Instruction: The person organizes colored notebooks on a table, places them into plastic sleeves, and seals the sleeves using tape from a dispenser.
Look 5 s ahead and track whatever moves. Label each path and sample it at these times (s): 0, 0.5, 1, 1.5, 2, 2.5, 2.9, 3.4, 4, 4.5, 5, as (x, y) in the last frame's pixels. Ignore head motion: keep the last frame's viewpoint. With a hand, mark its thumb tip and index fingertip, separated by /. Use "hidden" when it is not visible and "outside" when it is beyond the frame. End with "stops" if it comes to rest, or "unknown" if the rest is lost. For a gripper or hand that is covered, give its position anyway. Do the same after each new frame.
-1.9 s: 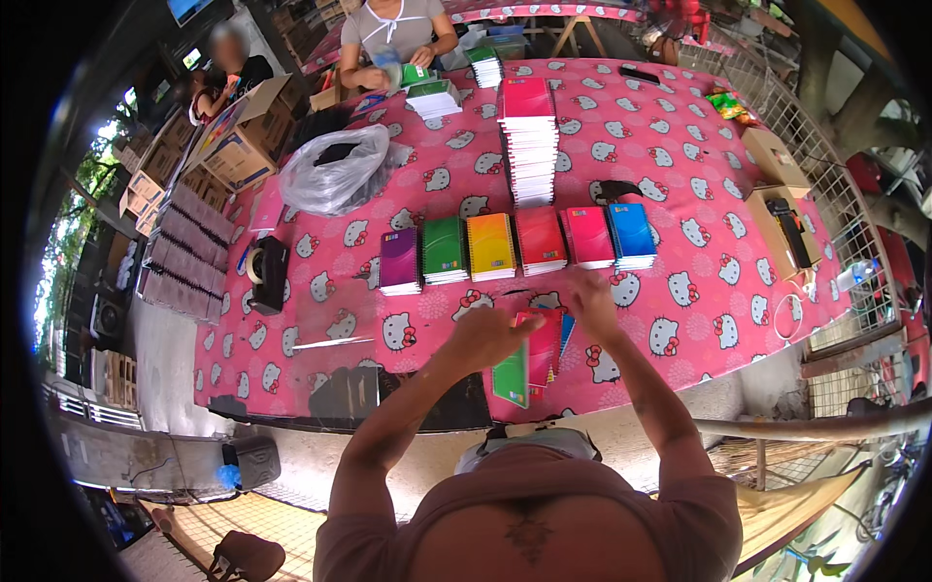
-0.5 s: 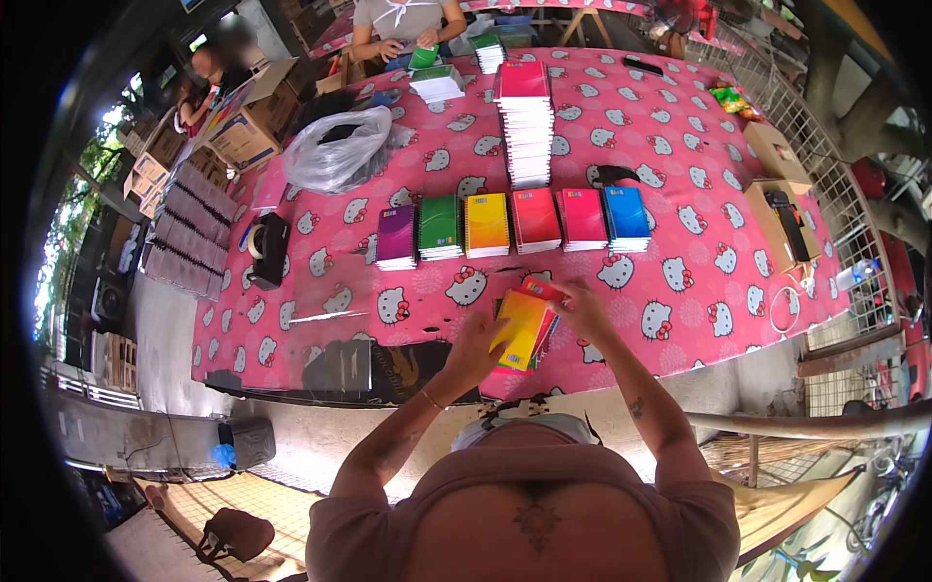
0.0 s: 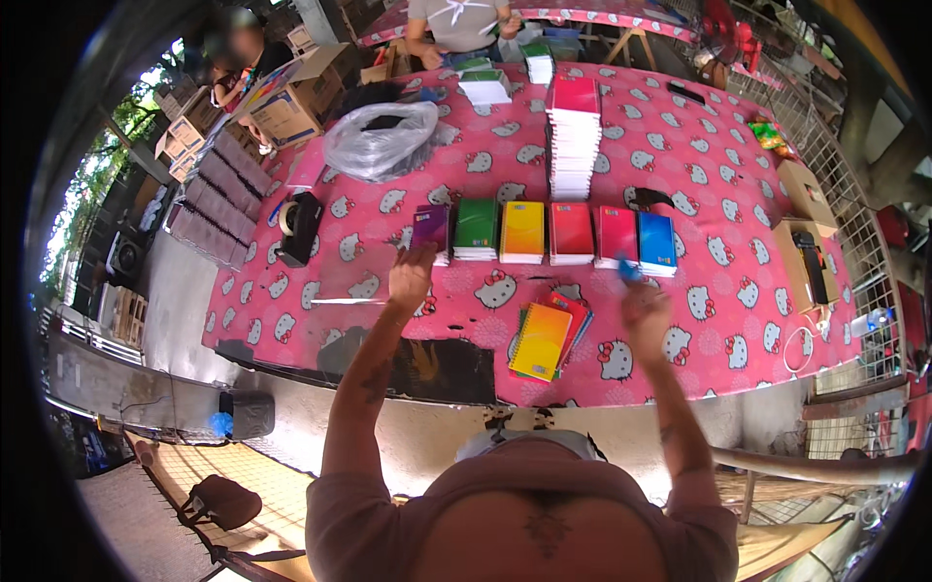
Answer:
stack of colored spiral notebooks: (550, 335) (550, 335) (501, 345) (418, 343) (430, 347) (425, 340) (352, 305) (355, 295) stops
clear plastic sleeve: (349, 291) (349, 291) (349, 291) (349, 291) (349, 291) (349, 291) (349, 291) (357, 326) (336, 322) (353, 292) (368, 290)
yellow notebook: (542, 340) (542, 340) (430, 387) hidden hidden hidden hidden hidden hidden hidden hidden
purple notebook: (430, 228) (517, 349) (501, 343) hidden hidden hidden hidden hidden hidden hidden hidden
blue notebook: (631, 272) (565, 332) (528, 318) hidden hidden hidden hidden hidden hidden hidden hidden
left hand: (429, 259)/(432, 244) (547, 305)/(532, 304) (493, 344)/(498, 339) (436, 370)/(427, 321) (440, 370)/(434, 319) (437, 364)/(428, 320) (341, 290)/(347, 304) (334, 284)/(338, 297) (315, 307)/(315, 301) (353, 248)/(357, 249) (378, 255)/(377, 249)
right hand: (621, 300)/(621, 287) (580, 338)/(583, 329) (516, 327)/(530, 317) (460, 365)/(496, 307) (424, 369)/(453, 324) (434, 352)/(453, 319) (376, 302)/(382, 310) (385, 294)/(396, 305) (377, 311)/(379, 299) (340, 334)/(339, 308) (350, 336)/(344, 309)

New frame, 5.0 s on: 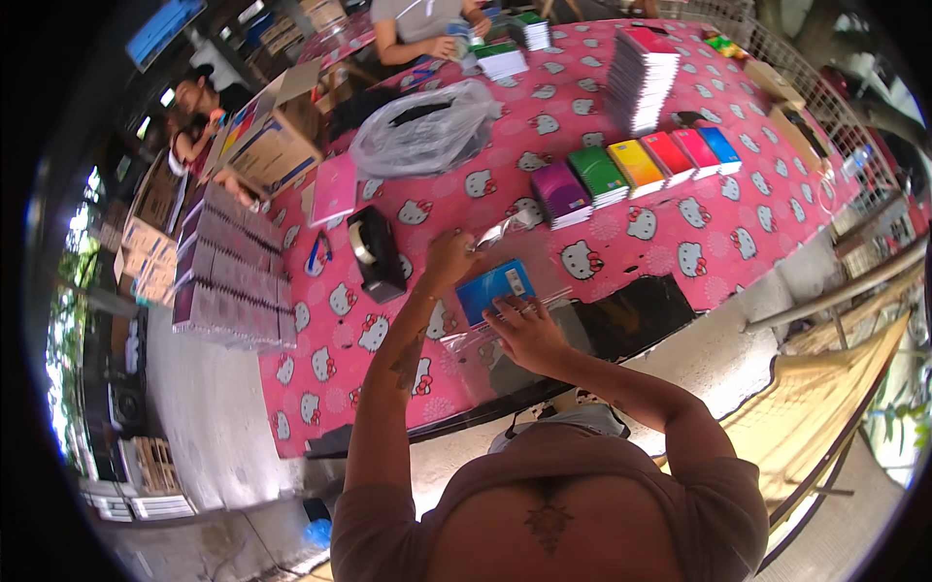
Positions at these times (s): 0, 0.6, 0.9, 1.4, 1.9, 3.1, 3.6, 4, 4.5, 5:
clear plastic sleeve: (498, 284) (536, 305) (548, 303) (555, 296) (495, 295) (465, 303) (473, 297) (494, 295) (498, 290) (504, 285)
left hand: (475, 250)/(471, 245) (457, 251)/(457, 246) (463, 281)/(460, 273) (466, 296)/(464, 298) (479, 302)/(480, 294) (364, 304)/(363, 307) (369, 324)/(368, 326) (475, 293)/(474, 283) (464, 268)/(468, 258) (467, 265)/(465, 259)
right hand: (504, 343)/(488, 315) (482, 337)/(467, 314) (476, 337)/(463, 317) (479, 340)/(470, 315) (496, 322)/(489, 289) (515, 315)/(501, 295) (509, 318)/(493, 298) (498, 293)/(487, 275) (498, 336)/(485, 311) (489, 345)/(480, 312)

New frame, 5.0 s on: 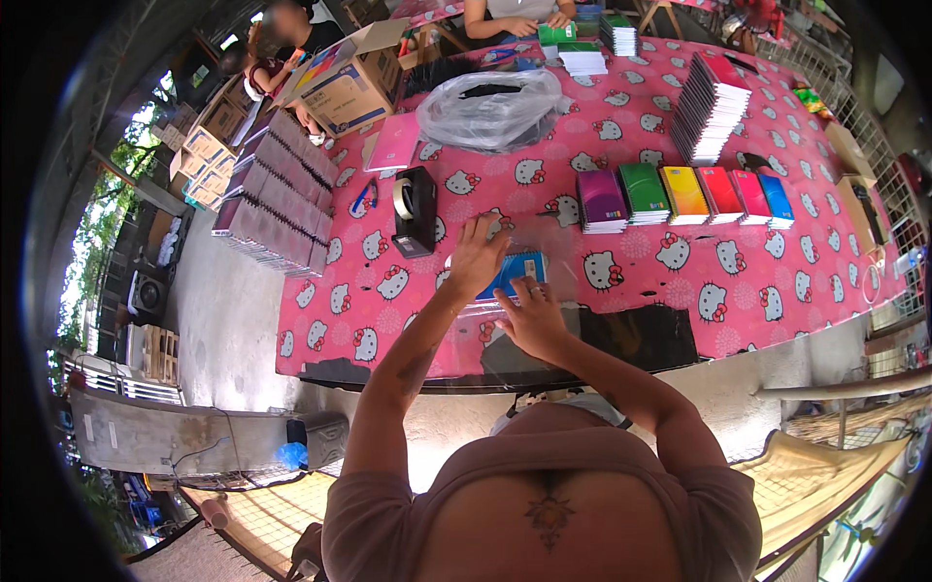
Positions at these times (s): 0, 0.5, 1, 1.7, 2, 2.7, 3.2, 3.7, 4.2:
left hand: (504, 245)/(504, 238) (504, 279)/(506, 279) (508, 278)/(511, 275) (514, 262)/(509, 264) (497, 235)/(497, 229) (511, 282)/(512, 267) (511, 291)/(512, 285) (445, 272)/(444, 260) (393, 238)/(396, 234)
right hand: (501, 325)/(502, 292) (508, 320)/(509, 289) (523, 308)/(517, 271) (528, 296)/(524, 278) (528, 304)/(525, 286) (541, 282)/(532, 262) (520, 316)/(519, 286) (534, 303)/(532, 281) (532, 307)/(529, 284)

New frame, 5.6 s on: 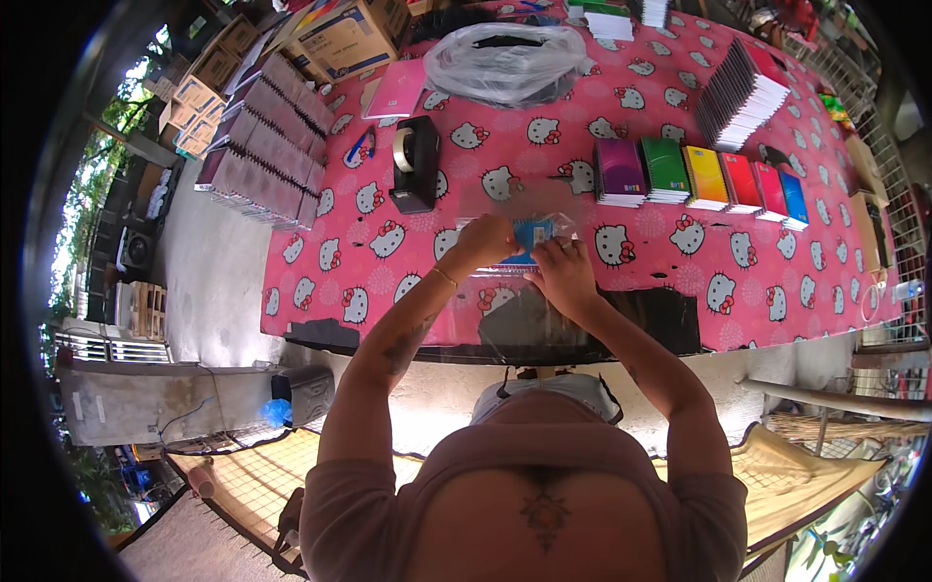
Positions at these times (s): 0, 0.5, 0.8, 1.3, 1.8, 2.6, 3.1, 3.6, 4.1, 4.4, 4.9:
stack of colored spiral notebooks: (521, 243) (514, 242) (520, 242) (509, 234) (514, 236) (503, 245) (498, 238) (513, 239) stops
clear plastic sleeve: (521, 243) (514, 242) (517, 243) (508, 229) (513, 228) (504, 229) (497, 229) (512, 229) (515, 225) (515, 235) (518, 233)
left hand: (524, 254)/(505, 247) (495, 259)/(473, 245) (528, 280)/(533, 260) (480, 244)/(471, 216) (492, 243)/(473, 210) (413, 209)/(415, 209) (479, 231)/(484, 217) (498, 217)/(502, 214) (493, 212)/(495, 185) (501, 243)/(503, 211) (502, 227)/(502, 208)
right hand: (529, 280)/(534, 250) (529, 268)/(534, 246) (517, 209)/(525, 196) (547, 204)/(543, 213) (535, 230)/(533, 196) (489, 246)/(490, 227) (483, 255)/(482, 234) (534, 273)/(532, 232) (524, 217)/(526, 190) (525, 246)/(518, 219) (516, 233)/(519, 200)

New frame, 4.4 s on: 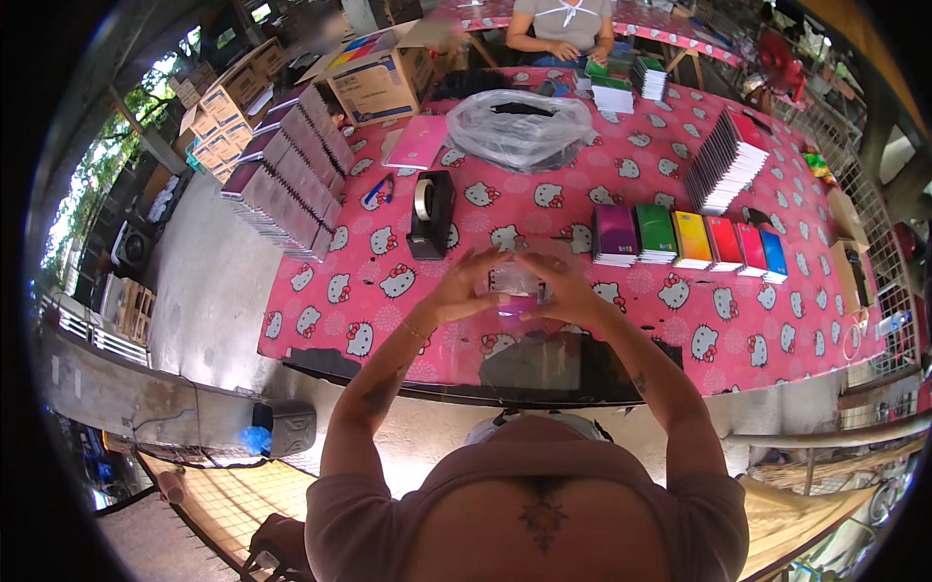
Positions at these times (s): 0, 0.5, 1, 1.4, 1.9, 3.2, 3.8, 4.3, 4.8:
stack of colored spiral notebooks: (517, 290) (518, 288) (512, 289) (511, 288) (512, 287) (512, 306) (512, 310) (520, 314) (518, 305)
clear plastic sleeve: (517, 284) (520, 283) (512, 286) (511, 286) (512, 285) (511, 294) (513, 303) (521, 307) (519, 298)
left hand: (505, 290)/(507, 262) (505, 277)/(507, 260) (414, 234)/(410, 231) (398, 252)/(397, 252) (508, 266)/(500, 264) (406, 250)/(404, 249) (486, 293)/(494, 285) (522, 292)/(532, 275) (506, 297)/(508, 273)
right hand: (526, 295)/(521, 270) (518, 283)/(522, 253) (522, 274)/(526, 251) (524, 275)/(529, 253) (522, 277)/(530, 255) (511, 318)/(510, 296) (504, 320)/(510, 302) (529, 342)/(525, 309) (521, 289)/(513, 270)

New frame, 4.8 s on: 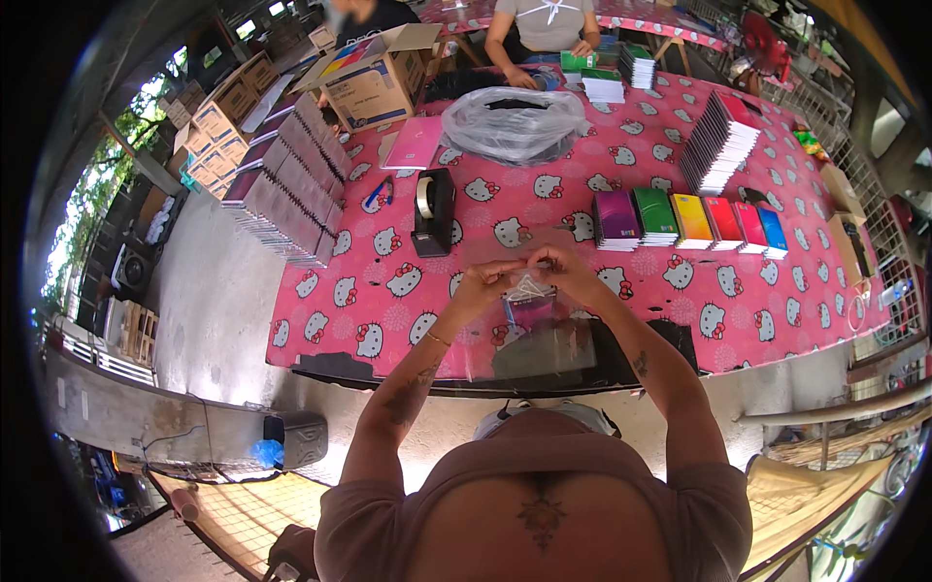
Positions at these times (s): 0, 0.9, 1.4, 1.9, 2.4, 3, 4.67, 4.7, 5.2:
stack of colored spiral notebooks: (530, 295) (534, 290) (538, 283) (538, 280) (498, 292) (277, 295) (488, 237) stops
clear plastic sleeve: (530, 288) (534, 285) (538, 280) (538, 279) (498, 292) (277, 295) (488, 237) stops
green notebook: (654, 212) (654, 212) (654, 212) (654, 212) (654, 212) (654, 212) (650, 208) (648, 211) (720, 298)
red notebook: (721, 220) (721, 220) (721, 220) (721, 220) (721, 220) (721, 220) (733, 219) (731, 221) (723, 316)
left hand: (518, 288)/(518, 264) (529, 271)/(520, 261) (414, 237)/(416, 238) (529, 272)/(522, 266) (505, 317)/(494, 287) (326, 294)/(302, 287) (652, 238)/(655, 216) (649, 239)/(653, 218) (706, 282)/(714, 268)
right hand: (532, 279)/(523, 261) (541, 290)/(543, 262) (536, 284)/(539, 265) (540, 284)/(545, 260) (549, 296)/(552, 271) (535, 322)/(536, 307) (733, 244)/(729, 232) (730, 255)/(725, 243) (745, 252)/(744, 231)

